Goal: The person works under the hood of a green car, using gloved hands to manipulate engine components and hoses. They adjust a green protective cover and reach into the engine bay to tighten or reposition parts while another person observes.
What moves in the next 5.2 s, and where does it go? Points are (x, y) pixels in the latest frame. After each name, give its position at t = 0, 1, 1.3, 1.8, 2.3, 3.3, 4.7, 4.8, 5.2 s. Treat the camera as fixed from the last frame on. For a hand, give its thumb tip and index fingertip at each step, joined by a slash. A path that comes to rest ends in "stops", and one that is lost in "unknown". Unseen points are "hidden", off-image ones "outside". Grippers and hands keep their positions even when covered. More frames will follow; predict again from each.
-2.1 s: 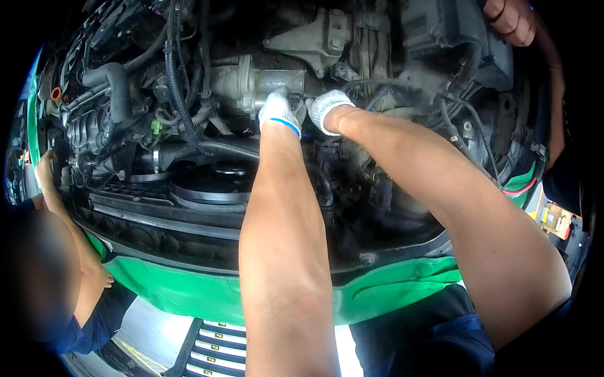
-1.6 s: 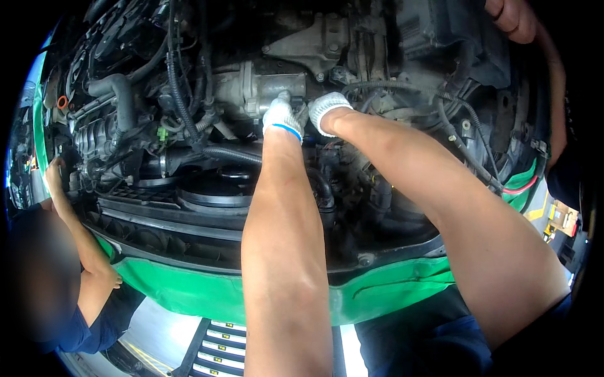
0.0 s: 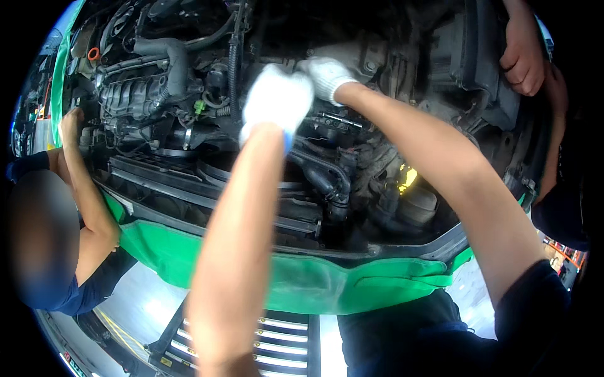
small metal bolt: hidden hidden hidden hidden (323, 166) (345, 208) (359, 183) (360, 185) (354, 201)
left hand: (301, 91)/(288, 88) (191, 206)/(193, 190) (195, 206)/(196, 190) (190, 199)/(194, 189) (187, 197)/(191, 183) stops
right hand: (309, 79)/(303, 74) (270, 87)/(271, 78) (273, 78)/(272, 73) (292, 99)/(283, 96) (354, 169)/(319, 151) (355, 217)/(335, 188) (365, 195)/(349, 154) (365, 202)/(350, 155) (347, 222)/(347, 177)

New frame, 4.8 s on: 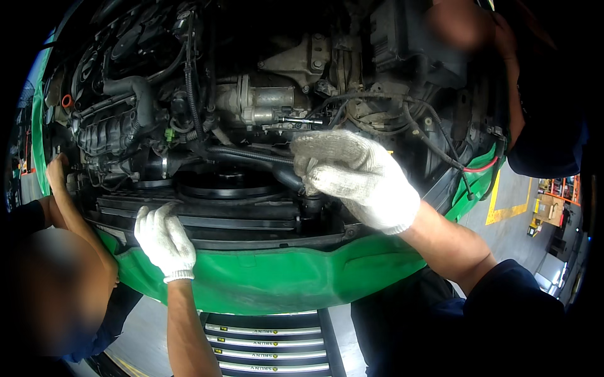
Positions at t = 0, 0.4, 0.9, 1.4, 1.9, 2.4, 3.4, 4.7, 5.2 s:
small metal bolt: (311, 165) (306, 180) (306, 178) hidden hidden hidden hidden hidden hidden
right hand: (317, 178)/(297, 141) (305, 199)/(295, 159) (302, 194)/(299, 161) (308, 172)/(304, 144) (310, 169)/(313, 152) (307, 141)/(297, 131) (237, 74)/(233, 71) (236, 75)/(232, 75) (243, 79)/(243, 77)

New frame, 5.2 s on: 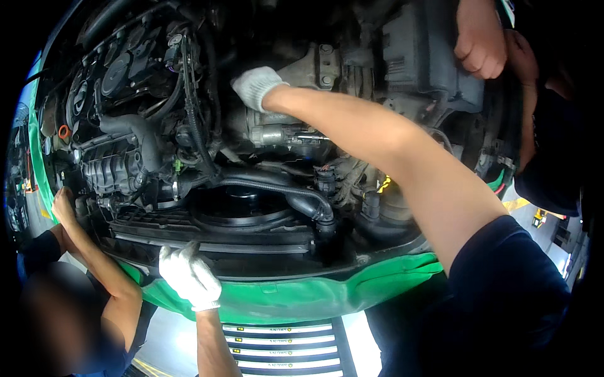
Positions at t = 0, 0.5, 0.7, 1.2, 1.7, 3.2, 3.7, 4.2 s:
right hand: (247, 97)/(247, 93) (308, 350)/(301, 342) (332, 362)/(330, 358) (337, 362)/(340, 353) (293, 276)/(287, 269) (244, 87)/(242, 85) (303, 147)/(302, 139) (314, 142)/(314, 140)

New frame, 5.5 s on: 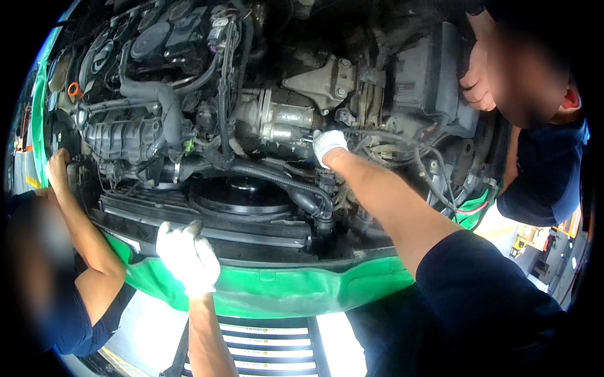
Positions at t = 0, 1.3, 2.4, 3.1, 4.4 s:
left hand: (197, 239)/(197, 223) (198, 236)/(197, 222) (197, 234)/(196, 221) (193, 239)/(193, 223) (339, 140)/(337, 130)
right hand: (313, 137)/(322, 140) (319, 140)/(321, 134) (314, 136)/(323, 138) (298, 105)/(294, 112) (289, 106)/(301, 116)

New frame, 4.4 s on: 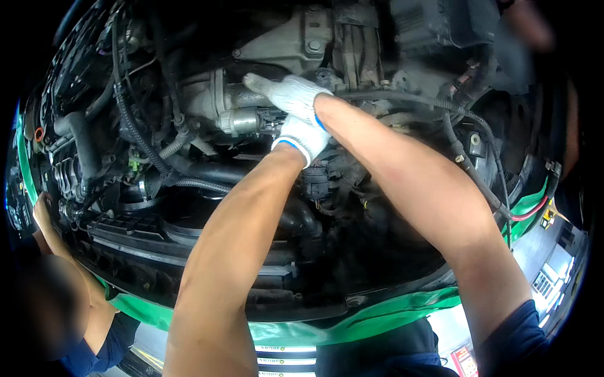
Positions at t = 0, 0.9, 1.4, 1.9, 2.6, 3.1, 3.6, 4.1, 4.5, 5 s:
chrome ratchet wrench with socket extension: (277, 123) (278, 123) hidden hidden hidden (286, 122) (292, 119) (295, 115) (297, 116) (300, 114)
left hand: (333, 114)/(330, 102) (340, 118)/(337, 107) (338, 105)/(337, 98) (338, 103)/(337, 96) (324, 108)/(324, 102) (229, 119)/(232, 126) (254, 114)/(251, 108) (265, 100)/(263, 97) (264, 102)/(264, 101) (252, 104)/(258, 103)
right hand: (240, 81)/(274, 92) (248, 85)/(278, 88) (264, 88)/(290, 88) (260, 91)/(287, 91) (261, 86)/(273, 90) (303, 122)/(303, 118) (311, 112)/(308, 108) (322, 121)/(323, 112) (322, 113)/(324, 108) (322, 111)/(323, 104)

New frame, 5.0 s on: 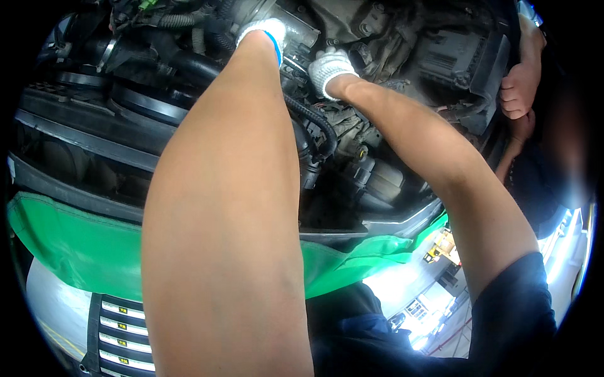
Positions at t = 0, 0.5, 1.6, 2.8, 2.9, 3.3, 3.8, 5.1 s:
left hand: (275, 33)/(273, 37) (275, 41)/(270, 40) (276, 44)/(267, 38) (289, 42)/(258, 55) (284, 42)/(261, 54) (283, 40)/(269, 51) (284, 38)/(270, 49) (285, 41)/(259, 55)
right hand: (318, 74)/(318, 70) (317, 89)/(316, 83) (316, 76)/(317, 77) (317, 74)/(312, 70) (316, 76)/(311, 73) (311, 73)/(307, 68) (312, 73)/(310, 73) (303, 76)/(306, 67)

